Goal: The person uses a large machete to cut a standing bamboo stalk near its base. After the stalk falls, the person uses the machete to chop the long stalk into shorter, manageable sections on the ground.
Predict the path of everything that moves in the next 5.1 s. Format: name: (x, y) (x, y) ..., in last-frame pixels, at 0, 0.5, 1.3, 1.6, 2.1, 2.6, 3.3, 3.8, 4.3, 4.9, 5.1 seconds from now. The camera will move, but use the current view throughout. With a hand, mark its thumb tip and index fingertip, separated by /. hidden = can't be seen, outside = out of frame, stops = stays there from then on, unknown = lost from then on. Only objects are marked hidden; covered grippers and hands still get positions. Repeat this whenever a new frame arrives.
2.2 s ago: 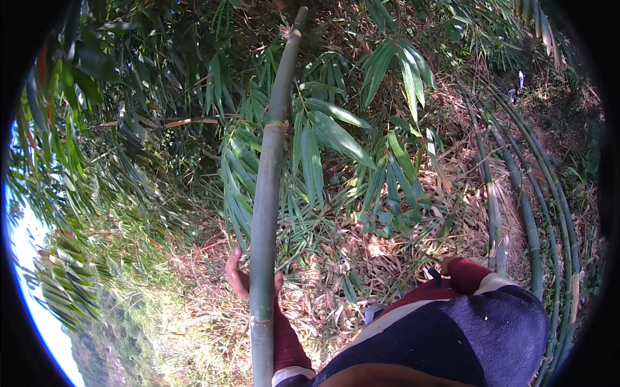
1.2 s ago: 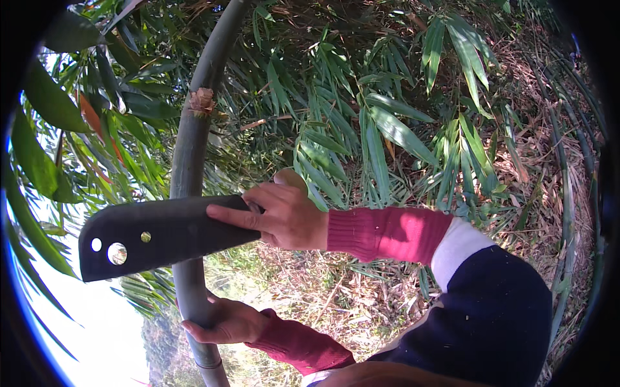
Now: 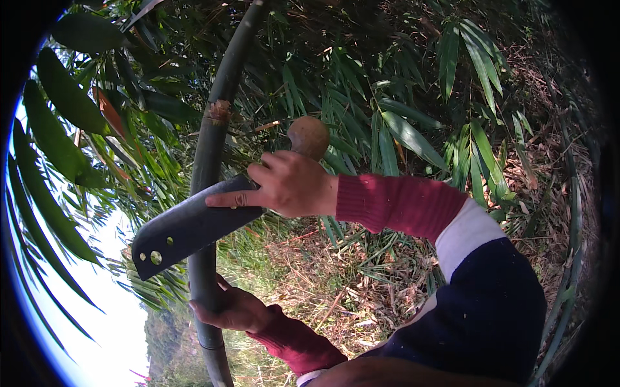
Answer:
long green bamboo pole: (206, 174) (253, 217) (342, 207) (364, 216) (403, 225) (385, 227) (481, 176) (502, 148) (494, 126) (480, 124) (492, 122)
machete with wooden handle: (213, 213) (491, 159) (542, 244) (534, 258) (527, 278) (551, 300) (577, 228) (588, 231) (588, 252) (579, 227) (588, 205)
left hand: (190, 308)/(192, 286) (235, 311)/(224, 294) (324, 268)/(331, 241) (370, 307)/(367, 283) (367, 246)/(412, 248) (374, 252)/(398, 243) (465, 295)/(486, 280) (504, 296)/(514, 277) (483, 177)/(509, 145) (479, 171)/(499, 157) (494, 173)/(511, 161)
right hand: (257, 186)/(215, 183) (489, 180)/(491, 163) (534, 261)/(539, 260) (533, 279)/(540, 271) (526, 298)/(532, 286) (540, 322)/(550, 318) (574, 252)/(577, 247) (583, 262)/(588, 260) (585, 278)/(589, 273) (582, 249)/(584, 242) (587, 233)/(591, 227)

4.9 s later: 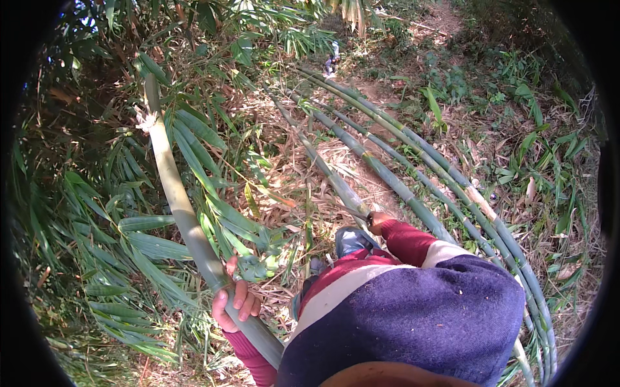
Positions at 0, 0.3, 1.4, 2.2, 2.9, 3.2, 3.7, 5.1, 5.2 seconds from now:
long green bamboo pole: (197, 242) (208, 233) (255, 224) (237, 231) (248, 237) (242, 234) (235, 233) (253, 228) (258, 225)
machete with wooden handle: (356, 215) (355, 193) (241, 186) (208, 165) (196, 164) (211, 184) (207, 185) (226, 198) (214, 149)
left hand: (218, 290)/(231, 257) (232, 284)/(244, 254) (283, 263)/(294, 235) (263, 269)/(276, 248) (252, 261)/(271, 237) (250, 255)/(261, 229) (249, 256)/(259, 237) (274, 252)/(276, 229) (280, 246)/(282, 225)
right hand: (371, 226)/(371, 219) (369, 212)/(370, 204) (263, 147)/(247, 137) (217, 130)/(206, 124) (224, 139)/(211, 131) (246, 158)/(229, 146) (240, 151)/(224, 149) (240, 152)/(232, 150) (237, 116)/(233, 113)

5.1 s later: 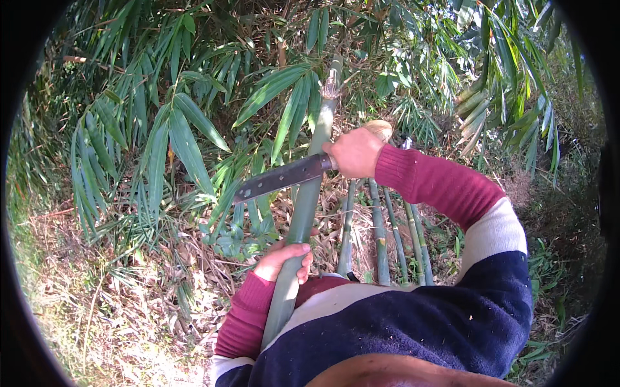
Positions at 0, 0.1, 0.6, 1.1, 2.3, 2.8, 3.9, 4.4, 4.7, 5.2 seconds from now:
long green bamboo pole: (303, 213) (310, 216) (315, 217) (294, 216) (269, 196) (260, 222) (263, 218) (267, 202) (278, 172) (281, 200)
machete with wooden handle: (298, 171) (327, 131) (344, 105) (288, 160) (266, 156) (284, 175) (290, 174) (307, 142) (286, 198) (327, 120)
left hand: (305, 246)/(316, 231) (314, 247)/(324, 233) (322, 243)/(326, 239) (298, 241)/(307, 227) (271, 251)/(280, 236) (279, 271)/(266, 249) (281, 267)/(266, 246) (281, 269)/(265, 249) (284, 273)/(269, 255) (291, 267)/(272, 252)
right hand: (346, 152)/(339, 145) (369, 127)/(366, 122) (376, 105)/(378, 103) (337, 154)/(328, 145) (311, 147)/(310, 142) (315, 155)/(313, 146) (326, 171)/(321, 167) (331, 153)/(333, 151) (326, 152)/(326, 147) (343, 148)/(341, 145)

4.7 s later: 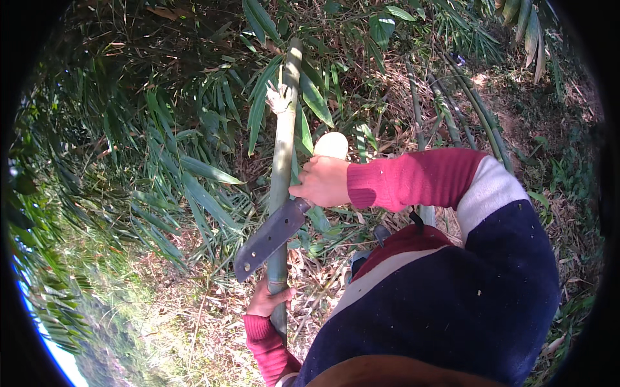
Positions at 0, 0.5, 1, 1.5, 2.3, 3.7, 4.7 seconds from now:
long green bamboo pole: (280, 193) (293, 217) (303, 225) (319, 228) (317, 238) (276, 220) (281, 225)
machete with wooden handle: (281, 226) (309, 117) (321, 125) (333, 102) (315, 110) hidden (297, 118)
left hand: (296, 290)/(287, 273) (305, 283)/(296, 267) (300, 285)/(317, 277) (329, 281)/(331, 279) (329, 275)/(330, 277) (289, 254)/(273, 230) (288, 286)/(274, 282)
right hand: (316, 159)/(316, 152) (342, 139)/(339, 136) (366, 147)/(365, 136) (374, 107)/(379, 101) (339, 100)/(348, 96) (425, 288)/(432, 288) (335, 115)/(336, 108)

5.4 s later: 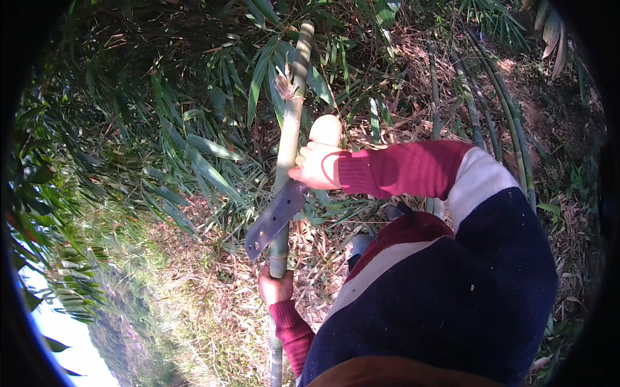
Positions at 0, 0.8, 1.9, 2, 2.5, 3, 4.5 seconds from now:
long green bamboo pole: (279, 250) (309, 223) (318, 219) (313, 220) (317, 222) stops
machete with wooden handle: (283, 208) (296, 167) (328, 91) (310, 130) (306, 189) (323, 165) (379, 46)
left hand: (291, 270)/(281, 270) (312, 275)/(310, 270) (320, 269)/(319, 263) (317, 270)/(317, 265) (321, 271)/(321, 261) (327, 268)/(323, 254) (321, 269)/(318, 256)
right hand: (303, 168)/(304, 159) (327, 152)/(327, 147) (365, 86)/(371, 81) (336, 122)/(340, 114) (325, 174)/(320, 169) (340, 136)/(344, 125) (416, 47)/(418, 39)

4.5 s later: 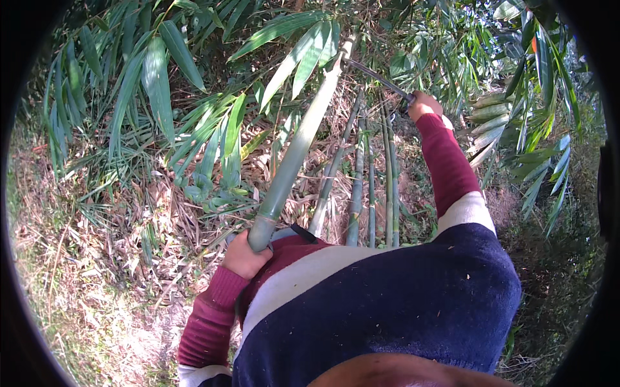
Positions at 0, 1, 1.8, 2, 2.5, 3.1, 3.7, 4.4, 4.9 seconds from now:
long green bamboo pole: (278, 193) (288, 203) (260, 183) (237, 172) (245, 179) (262, 195) (253, 191) (255, 205) (271, 204)
machete with wooden handle: (386, 83) (312, 120) (344, 140) (363, 141) (342, 73) (328, 103) (330, 104) (396, 67) (349, 76)
left hand: (270, 249)/(257, 235) (284, 250)/(262, 234) (254, 251)/(250, 247) (237, 253)/(230, 245) (242, 246)/(229, 240) (257, 248)/(244, 245) (252, 247)/(242, 240) (252, 247)/(238, 240) (265, 242)/(251, 238)
right hand: (412, 101)/(414, 97) (347, 118)/(350, 118) (345, 174)/(352, 166) (353, 161)/(352, 160) (348, 94)/(352, 93) (344, 114)/(342, 110) (332, 124)/(334, 125) (393, 43)/(400, 24) (358, 107)/(364, 98)

